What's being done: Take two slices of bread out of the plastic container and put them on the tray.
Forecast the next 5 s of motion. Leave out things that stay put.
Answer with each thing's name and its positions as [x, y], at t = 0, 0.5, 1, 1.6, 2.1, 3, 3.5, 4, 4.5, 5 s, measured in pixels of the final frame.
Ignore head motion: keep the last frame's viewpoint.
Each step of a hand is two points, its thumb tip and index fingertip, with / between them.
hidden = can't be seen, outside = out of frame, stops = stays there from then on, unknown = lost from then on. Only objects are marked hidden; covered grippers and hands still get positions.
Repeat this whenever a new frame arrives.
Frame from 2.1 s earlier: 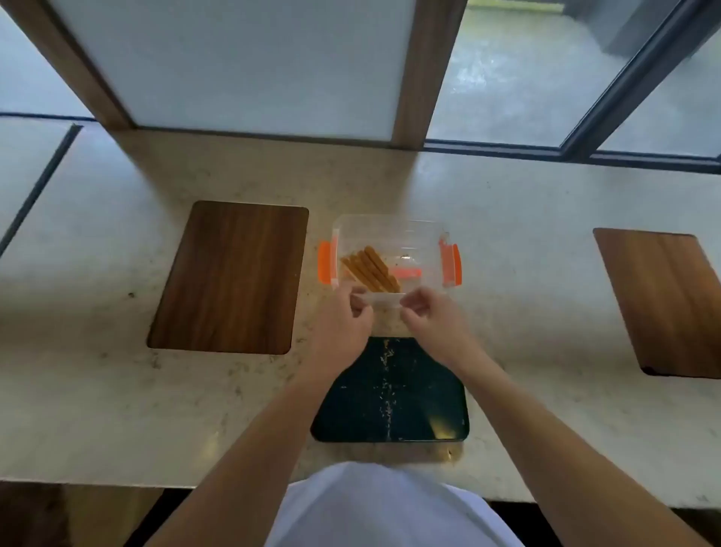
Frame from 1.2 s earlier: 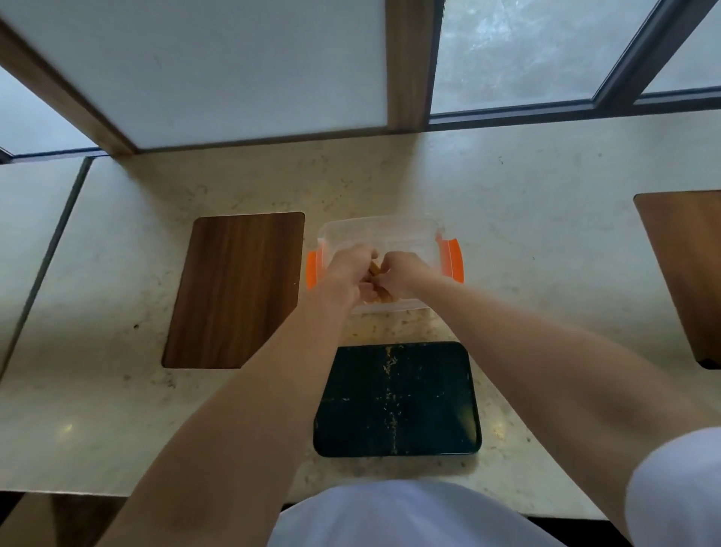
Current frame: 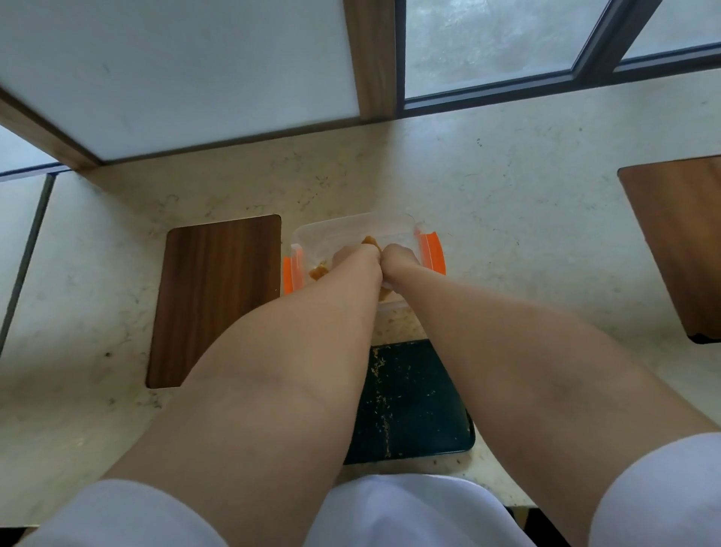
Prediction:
brown-crusted end slice of bread: [379, 262] [384, 275] [337, 257] [371, 420] [347, 415] [326, 390] [323, 388] [321, 386] [323, 382] [325, 380]
pale slice of bread: hidden hidden hidden [335, 425] [279, 435] [273, 443] [275, 455] [268, 464] [270, 453] [281, 447]
right hand: [388, 265]/[382, 271] [369, 251]/[363, 258] [319, 258]/[328, 267] [380, 430]/[378, 423] [356, 427]/[355, 415] [323, 402]/[329, 399] [327, 412]/[330, 411] [320, 403]/[329, 368] [332, 409]/[321, 358] [332, 404]/[326, 356]

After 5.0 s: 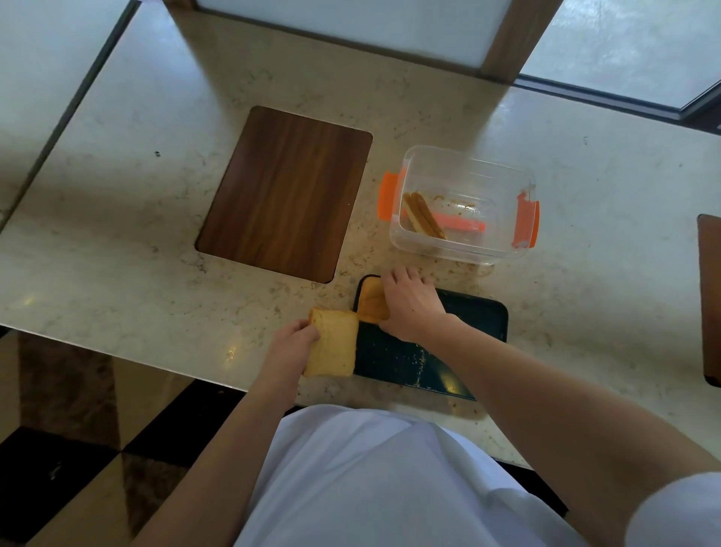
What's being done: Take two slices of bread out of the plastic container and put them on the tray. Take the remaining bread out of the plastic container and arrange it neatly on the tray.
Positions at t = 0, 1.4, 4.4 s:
brown-crusted end slice of bread: [381, 301] [399, 303] [399, 303]
pale slice of bread: [331, 343] [385, 352] [397, 360]
pale slice of bread: [427, 215] [427, 215] [530, 185]
pale slice of bread: [416, 218] [416, 218] [453, 185]
left hand: [317, 331]/[320, 323] [362, 355]/[355, 357] [488, 192]/[488, 182]
right hand: [381, 324]/[387, 281] [408, 341]/[418, 336] [512, 212]/[505, 204]

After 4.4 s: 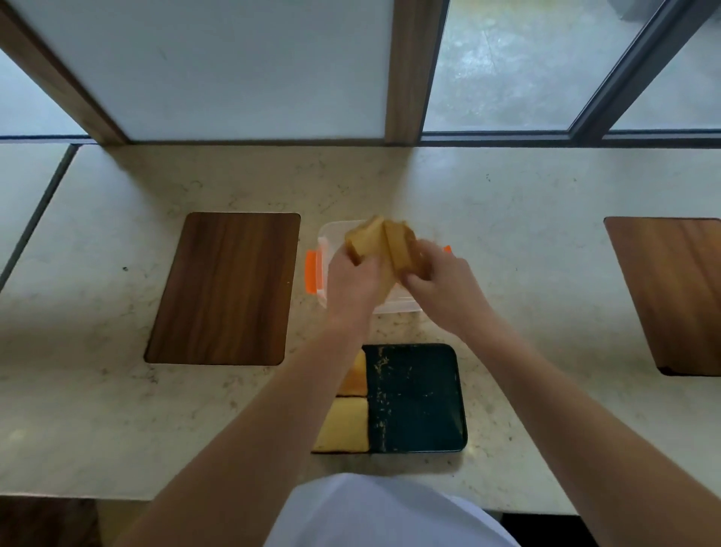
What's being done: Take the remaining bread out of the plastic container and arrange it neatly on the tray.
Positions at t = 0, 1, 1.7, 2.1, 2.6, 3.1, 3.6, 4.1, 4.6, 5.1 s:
pale slice of bread: [403, 250] [428, 388] [427, 374] [426, 369] stops
pale slice of bread: [368, 248] [327, 392] [340, 394] [338, 399] [386, 380] [424, 381] [431, 415] [430, 421] [432, 423] [425, 422]
left hand: [375, 261]/[376, 251] [334, 391]/[331, 392] [343, 389]/[343, 389] [342, 392]/[343, 390] [377, 368]/[370, 359] [398, 385]/[389, 373] [408, 416]/[400, 410] [410, 421]/[405, 429] [420, 424]/[401, 394] [419, 431]/[415, 408]
right hand: [404, 272]/[398, 265] [426, 399]/[427, 398] [433, 392]/[431, 398] [430, 383]/[429, 391] [406, 408]/[398, 409] [451, 385]/[446, 380] [454, 403]/[459, 397] [455, 411]/[456, 401] [453, 416]/[455, 397] [430, 415]/[430, 398]

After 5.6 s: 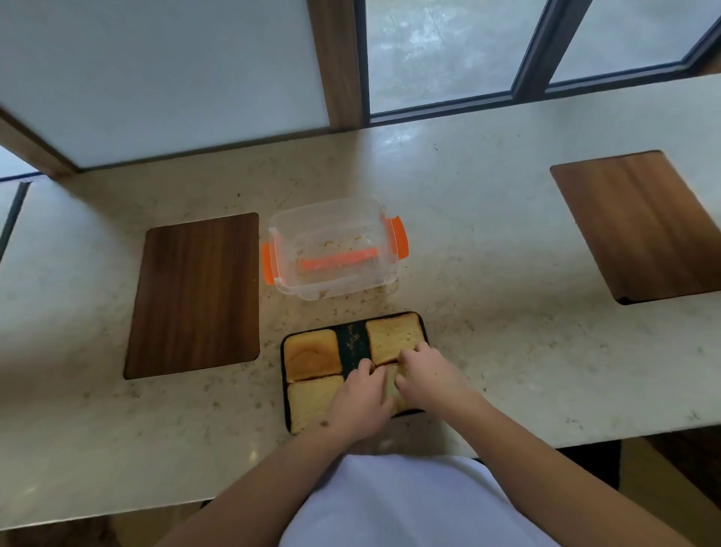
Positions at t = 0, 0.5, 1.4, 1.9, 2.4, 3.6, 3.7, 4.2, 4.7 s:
left hand: [390, 391]/[387, 377] [336, 353]/[335, 348] [289, 377]/[295, 377] [296, 371]/[300, 366] [307, 370]/[301, 370] [295, 390]/[298, 399] [294, 388]/[292, 394] [305, 385]/[294, 373] [303, 367]/[297, 357]
right hand: [397, 369]/[402, 358] [380, 359]/[388, 359] [334, 373]/[342, 357] [343, 367]/[349, 355] [352, 364]/[354, 361] [343, 397]/[345, 398] [341, 397]/[344, 398] [353, 394]/[362, 397] [342, 367]/[349, 354]

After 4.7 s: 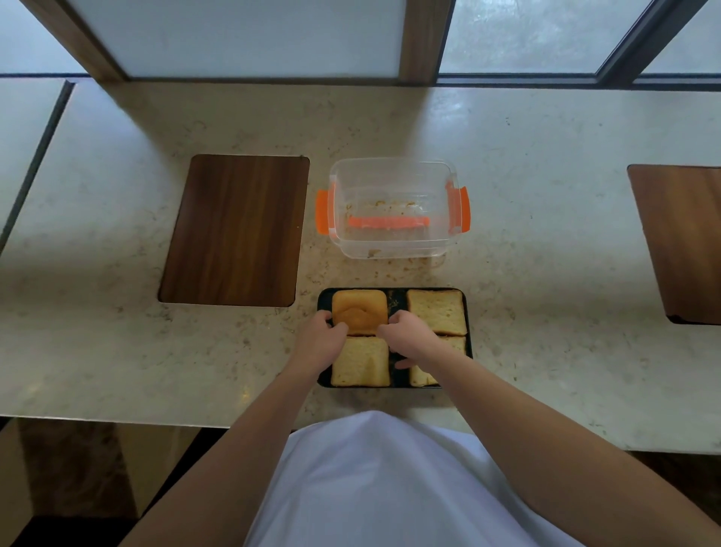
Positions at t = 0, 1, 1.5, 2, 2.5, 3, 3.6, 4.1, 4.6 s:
pale slice of bread: [439, 361] [439, 361] [439, 361] [439, 361] [439, 361] [439, 361] [439, 361] [439, 360] [422, 360]
left hand: [342, 323]/[333, 312] [339, 321]/[334, 323] [377, 320]/[374, 304] [419, 323]/[413, 325] [418, 324]/[408, 325] [415, 324]/[403, 324] [420, 361]/[407, 347] [423, 365]/[418, 361] [404, 355]/[397, 352]
right hand: [380, 331]/[386, 320] [370, 326]/[375, 327] [438, 331]/[444, 306] [458, 329]/[465, 317] [450, 323]/[451, 316] [445, 323]/[448, 314] [462, 357]/[466, 357] [461, 361]/[465, 363] [442, 357]/[445, 367]

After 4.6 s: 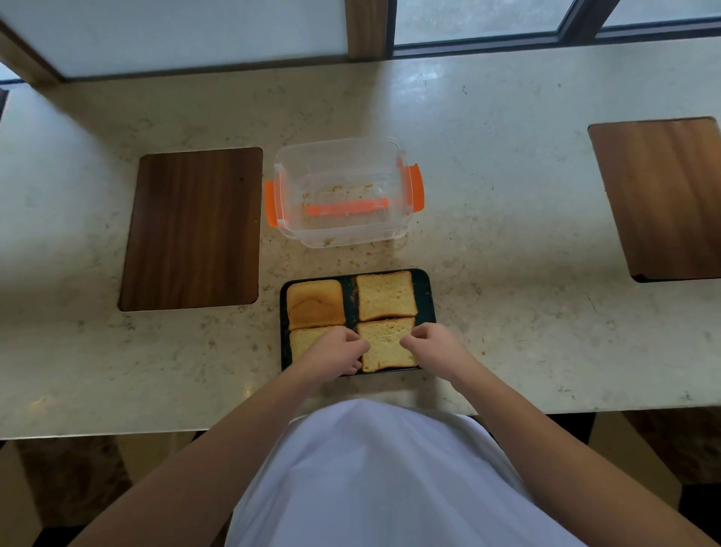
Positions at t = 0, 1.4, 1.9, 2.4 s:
left hand: [367, 341]/[363, 338] [374, 307]/[374, 308] [345, 304]/[347, 298] [364, 355]/[356, 334]
right hand: [404, 339]/[409, 349] [412, 313]/[424, 305] [357, 311]/[369, 300] [408, 359]/[411, 342]

